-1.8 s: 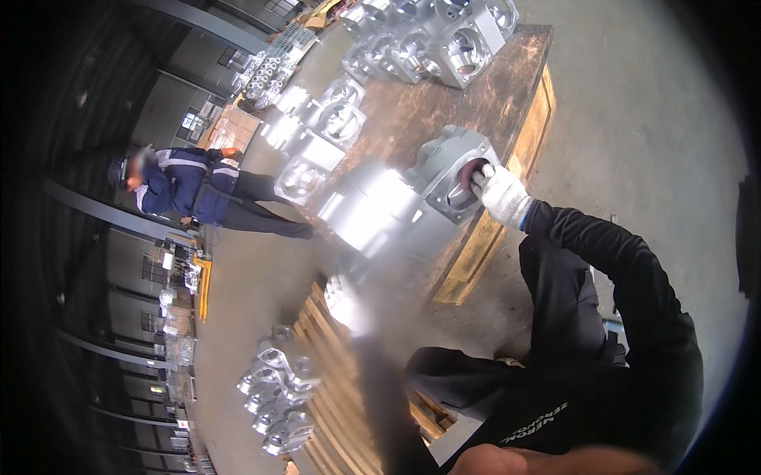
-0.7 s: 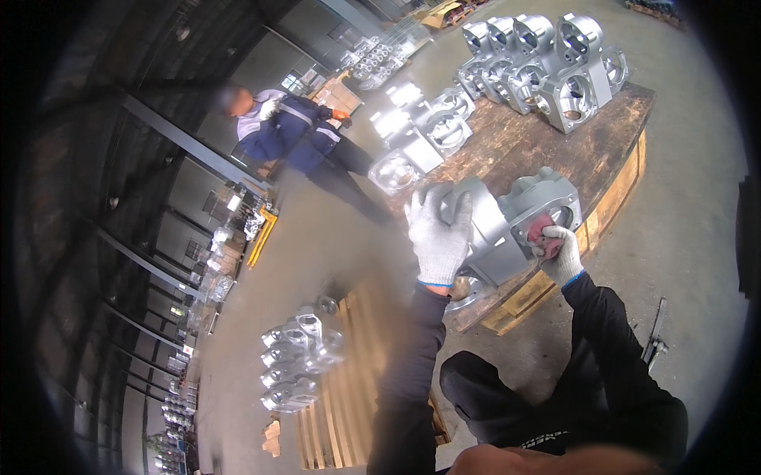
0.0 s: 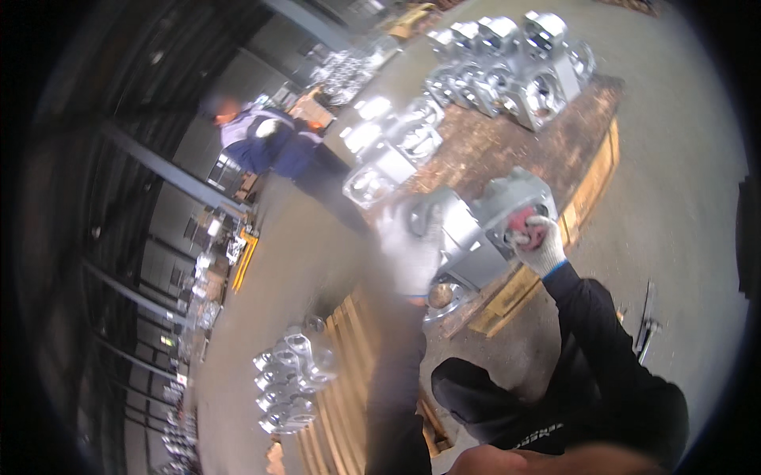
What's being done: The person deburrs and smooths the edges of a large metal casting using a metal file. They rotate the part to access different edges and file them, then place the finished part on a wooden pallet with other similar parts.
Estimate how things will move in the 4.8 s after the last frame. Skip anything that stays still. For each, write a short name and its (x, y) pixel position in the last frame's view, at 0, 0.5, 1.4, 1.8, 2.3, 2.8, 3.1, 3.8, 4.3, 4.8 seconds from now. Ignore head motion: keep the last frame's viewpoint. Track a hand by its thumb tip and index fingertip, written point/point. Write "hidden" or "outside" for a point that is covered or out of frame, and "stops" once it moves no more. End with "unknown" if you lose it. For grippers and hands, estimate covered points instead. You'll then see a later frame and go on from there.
large silver metal casting: (466, 241) (467, 240) (466, 247) (466, 244) (461, 243) (452, 246) (452, 246) (452, 246) (451, 241) (446, 242)
maroon abrasive pad: (526, 227) (508, 237) (525, 227) (527, 231) (509, 248) (512, 249) (520, 252) (514, 251) stops
left hand: (437, 205)/(419, 197) (425, 208)/(415, 198) (432, 207)/(417, 197) (439, 208)/(424, 199) (427, 211)/(412, 199) (421, 235)/(401, 217) (518, 279)/(509, 271) (516, 259)/(515, 253) (507, 241)/(511, 240) (535, 239)/(530, 237)
right hand: (526, 222)/(529, 222) (515, 237)/(509, 232) (528, 224)/(523, 224) (532, 226)/(532, 222) (510, 247)/(503, 239) (518, 243)/(514, 237) (527, 253)/(524, 238) (555, 238)/(558, 226) (502, 204)/(502, 185) (500, 205)/(501, 198)

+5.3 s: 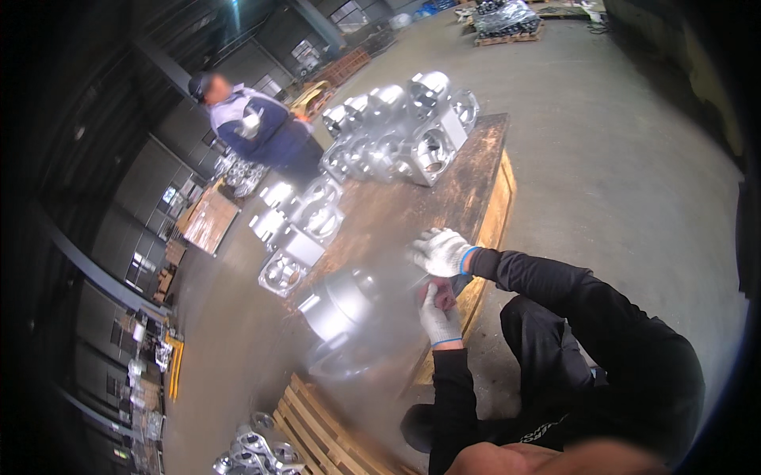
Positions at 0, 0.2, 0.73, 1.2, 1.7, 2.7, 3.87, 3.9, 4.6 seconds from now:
large silver metal casting: (366, 309) (365, 310) (365, 311) (365, 313) (372, 309) (361, 329) (361, 329) (361, 329) (381, 305)
maroon abrasive pad: (439, 292) (437, 296) (430, 293) (441, 292) (445, 290) (445, 279) (447, 277) stops
left hand: (436, 287)/(431, 285) (422, 291)/(422, 290) (456, 291)/(454, 285) (437, 282)/(434, 277) (444, 277)/(443, 275) (446, 291)/(444, 291) (447, 295)/(445, 295) (447, 294)/(445, 294) (456, 285)/(448, 282)
right hand: (416, 264)/(411, 251) (414, 260)/(410, 252) (420, 268)/(409, 252) (420, 264)/(410, 249) (413, 252)/(409, 241) (483, 296)/(438, 214) (513, 316)/(480, 256) (511, 300)/(478, 236) (439, 241)/(429, 229)

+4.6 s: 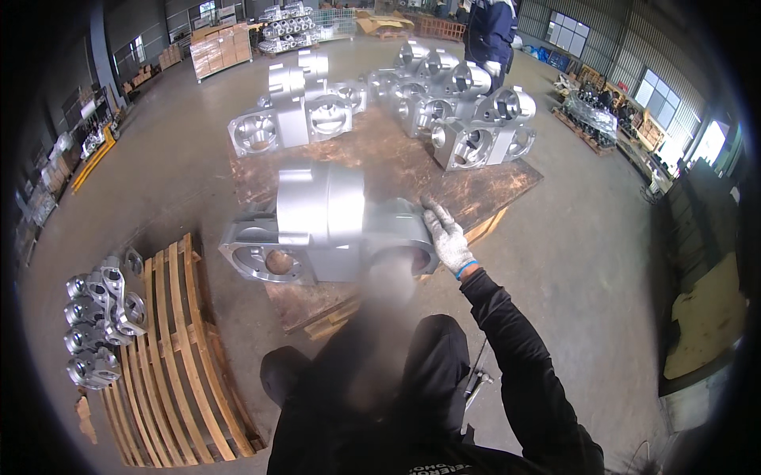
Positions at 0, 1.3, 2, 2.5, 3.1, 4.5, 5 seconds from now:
large silver metal casting: (333, 232) (334, 234) (334, 230) (338, 218) (320, 218) (332, 221) (319, 212)
maroon abrasive pad: (410, 259) (395, 257) (438, 284) (359, 198) (337, 211) hidden hidden
left hand: (409, 267)/(402, 259) (399, 256)/(401, 248) (323, 292)/(303, 278) (297, 173)/(279, 165) (280, 158)/(271, 150) (278, 141)/(268, 149) (281, 134)/(275, 132)
right hand: (427, 219)/(426, 203) (434, 220)/(437, 205) (432, 291)/(439, 283) (374, 236)/(361, 210) (331, 219)/(326, 202) (413, 291)/(410, 275) (402, 273)/(403, 258)

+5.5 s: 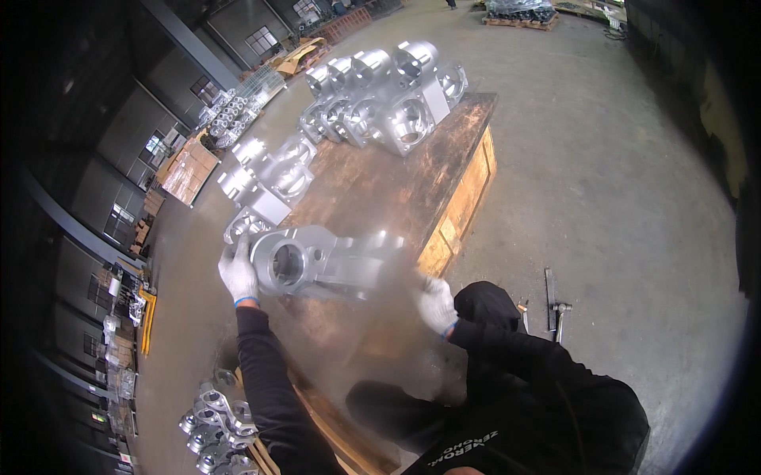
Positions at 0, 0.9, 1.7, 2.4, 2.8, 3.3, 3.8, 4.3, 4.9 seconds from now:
large silver metal casting: (327, 264) (310, 291) (315, 294) (313, 299) (314, 301) (319, 296) (351, 270) (353, 274) (309, 316)
maroon abrasive pad: hidden (420, 333) (392, 284) (309, 228) (334, 243) (366, 261) (524, 290) hidden hidden
left hand: (242, 234)/(245, 241) (243, 249)/(244, 246) (229, 242)/(235, 242) (225, 249)/(230, 246) (225, 252)/(232, 246) (229, 245)/(235, 243) (255, 217)/(254, 215) (290, 202)/(295, 205) (283, 289)/(305, 293)
right hand: (409, 291)/(402, 280) (432, 328)/(411, 318) (408, 293)/(393, 278) (318, 240)/(309, 231) (317, 233)/(321, 235) (373, 260)/(370, 258) (525, 298)/(531, 291) (519, 267)/(516, 279) (328, 299)/(340, 283)

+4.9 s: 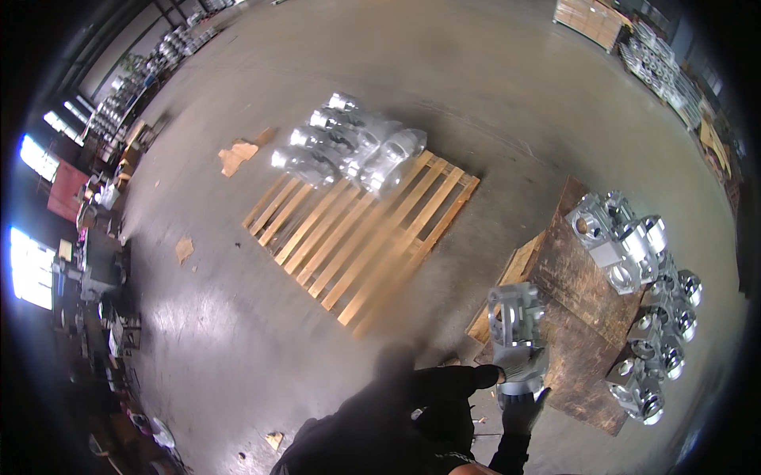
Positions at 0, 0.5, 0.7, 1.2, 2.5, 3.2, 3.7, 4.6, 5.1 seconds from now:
large silver metal casting: (517, 335) (413, 326) (324, 308) (252, 271) (279, 180) stops
left hand: (542, 356)/(537, 356) (408, 304)/(407, 318) (330, 295)/(346, 302) (247, 256)/(258, 270) (276, 185)/(277, 189) (223, 225)/(227, 227) (218, 271)/(220, 270) (403, 299)/(403, 293) (474, 330)/(467, 325)
right hand: (529, 386)/(537, 376) (459, 317)/(457, 311) (355, 306)/(362, 296) (278, 265)/(285, 262) (277, 187)/(281, 189) (271, 289)/(279, 289) (262, 398)/(263, 401) (400, 450)/(399, 449) (601, 400)/(605, 401)

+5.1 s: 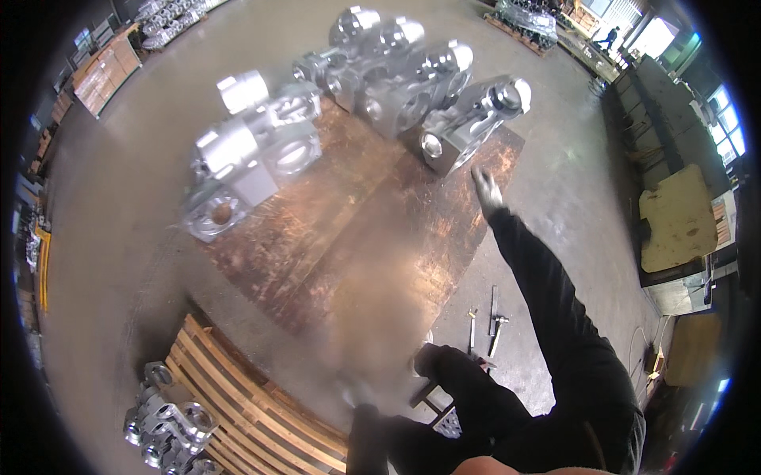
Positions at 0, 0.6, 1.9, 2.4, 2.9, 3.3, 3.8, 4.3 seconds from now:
large silver metal casting: (473, 122) (463, 166) (353, 295) (429, 318) (436, 339) (424, 347) (429, 355) (364, 312)
metal file with dark handle: (472, 332) (472, 332) (472, 332) (472, 332) (501, 294) (466, 310) (460, 332) (398, 314)
left hand: (346, 373)/(342, 374) (336, 367)/(333, 360) (332, 309)/(284, 288) (386, 320)/(385, 307) (419, 302)/(391, 305) (436, 299)/(398, 295) (438, 309)/(408, 301) (449, 256)/(441, 234)
right hand: (473, 181)/(476, 172) (456, 180)/(457, 176) (472, 354)/(474, 356) (458, 346)/(464, 344) (486, 299)/(488, 290) (458, 303)/(461, 283) (444, 316)/(447, 294) (426, 297)/(423, 278)

